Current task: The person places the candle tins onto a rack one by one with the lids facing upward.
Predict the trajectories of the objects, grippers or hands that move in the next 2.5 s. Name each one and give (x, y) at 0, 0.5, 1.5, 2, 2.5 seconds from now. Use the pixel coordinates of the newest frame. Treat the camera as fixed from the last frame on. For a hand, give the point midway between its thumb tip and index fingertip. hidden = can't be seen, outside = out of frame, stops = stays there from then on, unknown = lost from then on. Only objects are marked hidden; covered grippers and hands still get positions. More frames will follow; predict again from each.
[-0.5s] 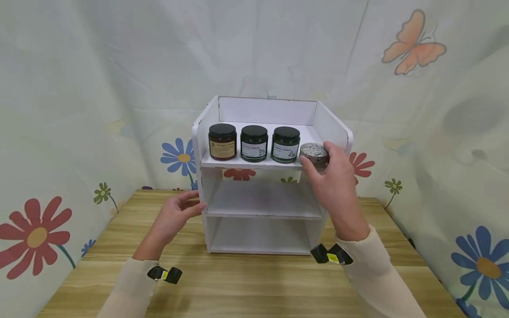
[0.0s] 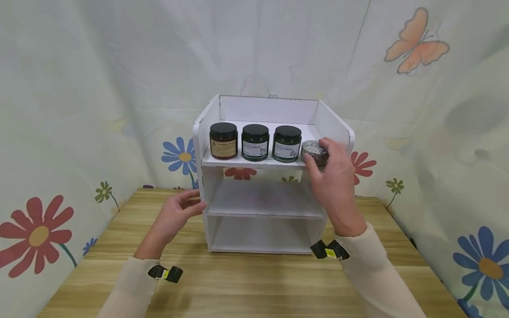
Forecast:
right hand: (306, 149) (305, 147) (313, 156) (320, 175) (342, 178)

